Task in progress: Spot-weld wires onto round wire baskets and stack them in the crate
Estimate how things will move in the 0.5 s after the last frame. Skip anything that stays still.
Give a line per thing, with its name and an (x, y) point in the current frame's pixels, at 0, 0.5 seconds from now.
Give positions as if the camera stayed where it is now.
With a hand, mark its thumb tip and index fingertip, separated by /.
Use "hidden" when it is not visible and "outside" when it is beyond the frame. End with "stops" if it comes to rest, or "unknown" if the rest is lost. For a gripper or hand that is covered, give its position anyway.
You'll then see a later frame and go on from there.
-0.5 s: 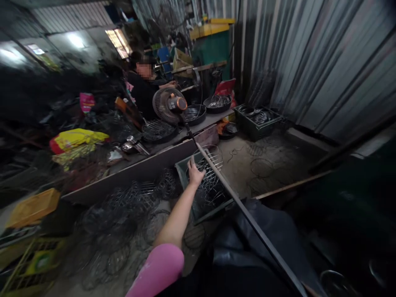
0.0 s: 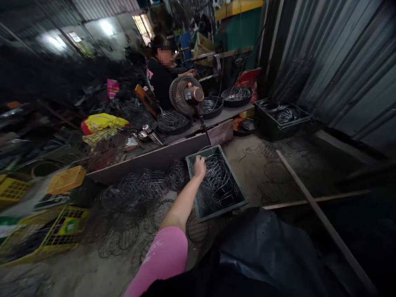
left hand: (204, 164)/(207, 160) (216, 194)/(216, 189)

